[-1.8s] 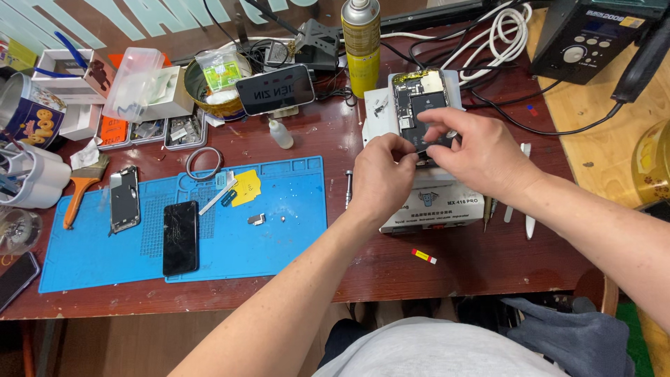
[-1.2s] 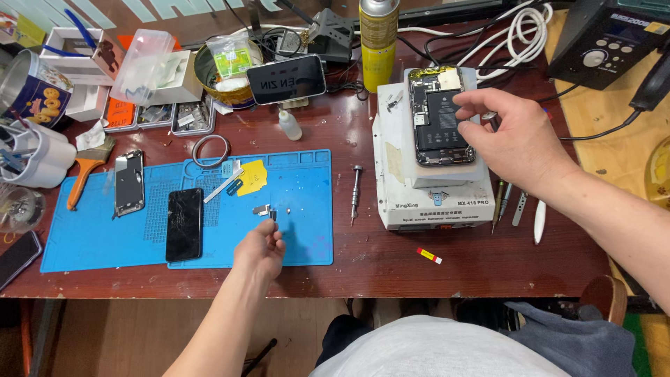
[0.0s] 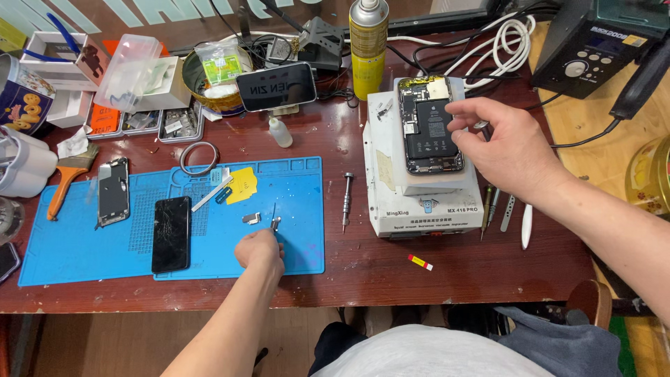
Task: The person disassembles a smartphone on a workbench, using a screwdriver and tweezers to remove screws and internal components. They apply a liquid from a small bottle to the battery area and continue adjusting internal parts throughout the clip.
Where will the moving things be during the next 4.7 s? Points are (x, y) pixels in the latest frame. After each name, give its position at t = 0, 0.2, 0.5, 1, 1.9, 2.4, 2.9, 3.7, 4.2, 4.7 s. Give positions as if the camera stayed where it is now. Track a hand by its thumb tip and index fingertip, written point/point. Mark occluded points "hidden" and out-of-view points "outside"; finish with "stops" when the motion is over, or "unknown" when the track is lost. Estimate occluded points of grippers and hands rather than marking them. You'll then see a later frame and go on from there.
silver-blue precision screwdriver: (483, 129) (515, 109) (521, 122) (535, 122) (472, 156) (467, 160) (520, 128) (501, 145) (502, 146) (506, 151)
left hand: (269, 232)/(269, 234) (268, 225)/(270, 228) (330, 166)/(327, 168) (426, 170)/(418, 151) (421, 176)/(408, 159) (420, 172)/(395, 136) (420, 172)/(395, 132) (422, 173)/(394, 132) (423, 173)/(395, 131) (424, 173)/(406, 125)
right hand: (458, 134)/(451, 109) (485, 103)/(483, 84) (484, 124)/(484, 122) (494, 138)/(492, 135) (451, 173)/(449, 159) (448, 171)/(443, 162) (487, 133)/(478, 132) (473, 152)/(465, 144) stops

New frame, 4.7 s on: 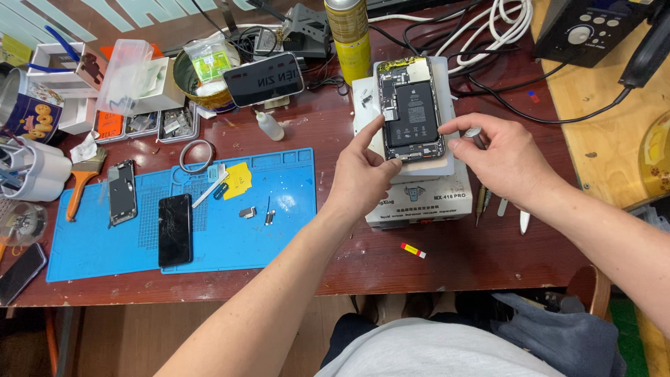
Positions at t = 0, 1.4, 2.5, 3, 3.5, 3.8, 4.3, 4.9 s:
silver-blue precision screwdriver: (478, 140) (537, 190) stops
right hand: (452, 146)/(442, 133) (545, 143)/(548, 134) (398, 107)/(404, 103) (392, 112)/(406, 112) (399, 104)/(408, 101) (406, 103)/(401, 97) (404, 111)/(402, 101) (408, 110)/(411, 103)

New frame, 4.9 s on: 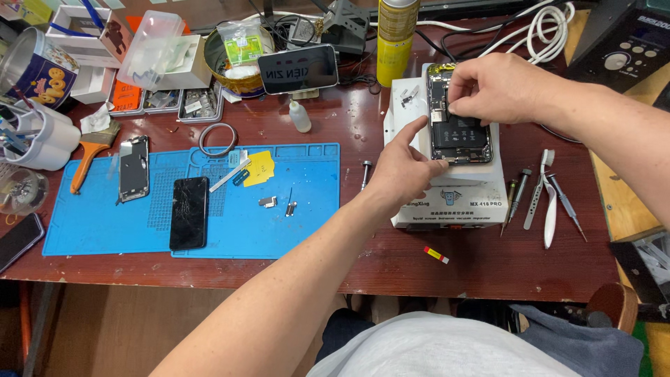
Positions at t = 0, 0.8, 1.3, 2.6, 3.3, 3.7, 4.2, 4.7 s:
left hand: (446, 167)/(424, 117) (434, 160)/(421, 123) (435, 159)/(421, 123) (436, 152)/(427, 130) stops
right hand: (455, 110)/(458, 104) (467, 152)/(447, 139) (482, 161)/(461, 151) (465, 128)/(452, 97) (464, 129)/(456, 101) (464, 130)/(457, 102) (464, 130)/(456, 101) (463, 135)/(457, 99)

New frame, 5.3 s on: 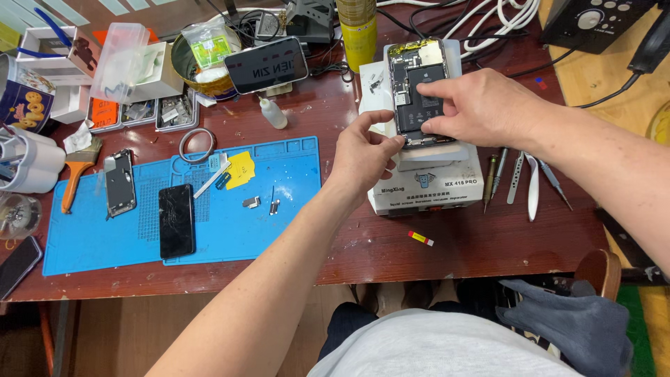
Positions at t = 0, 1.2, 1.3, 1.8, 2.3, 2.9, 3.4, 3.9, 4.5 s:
right hand: (430, 132)/(424, 91) (457, 120)/(445, 88) (456, 118)/(443, 90) (534, 150)/(534, 152) (527, 160)/(529, 162) (542, 177)/(547, 167) (457, 107)/(446, 86) (442, 116)/(421, 104) (449, 125)/(424, 109)

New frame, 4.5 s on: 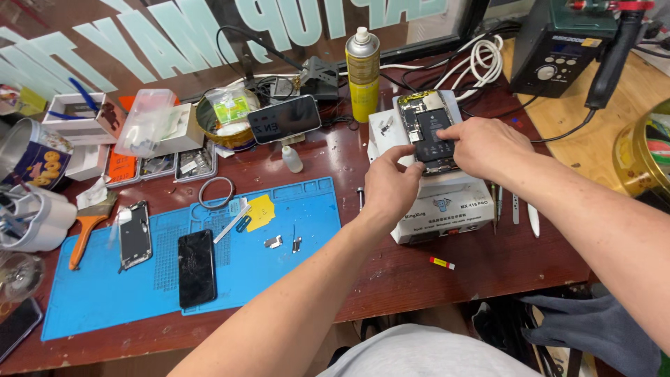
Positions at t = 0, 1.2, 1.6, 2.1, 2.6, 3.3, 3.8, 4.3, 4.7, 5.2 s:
flat metal pry tool: (232, 224) (234, 219) (244, 214) (361, 138) (504, 87) (493, 85) (471, 85) (486, 82) (474, 85) (486, 92)
left hand: (421, 165)/(416, 150) (212, 232)/(214, 224) (222, 229)/(223, 222) (323, 163)/(324, 149) (423, 147)/(406, 132) (484, 168)/(422, 126) (473, 163)/(418, 129) stops
right hand: (467, 145)/(441, 135) (281, 200)/(277, 192) (273, 207)/(277, 199) (333, 124)/(331, 145) (507, 67)/(483, 83) (483, 77)/(478, 85) (463, 83)/(462, 92) (475, 80)/(469, 89) (466, 83)/(464, 93) (483, 83)/(470, 93)

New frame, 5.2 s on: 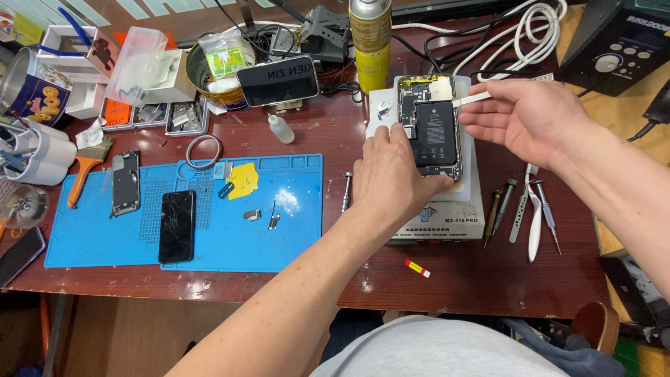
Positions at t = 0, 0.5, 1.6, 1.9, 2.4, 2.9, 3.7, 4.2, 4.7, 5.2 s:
flat metal pry tool: (500, 91) (502, 77) (494, 135) (470, 138) (511, 130) (500, 142) (486, 137) (485, 133) stops
left hand: (451, 185)/(399, 137) (452, 189)/(401, 139) (447, 186)/(399, 141) (450, 187)/(398, 140) (446, 185)/(397, 139) (449, 185)/(397, 139) (448, 186)/(398, 140) (425, 186)/(392, 122) (426, 187)/(396, 121) (425, 185)/(396, 119)
right hand: (491, 83)/(474, 93) (478, 79)/(470, 89) (475, 131)/(469, 142) (455, 137)/(460, 142) (493, 122)/(475, 125) (481, 136)/(468, 142) (467, 139)/(466, 144) (465, 136)/(464, 147) (466, 137)/(464, 146) (462, 128)/(462, 131)

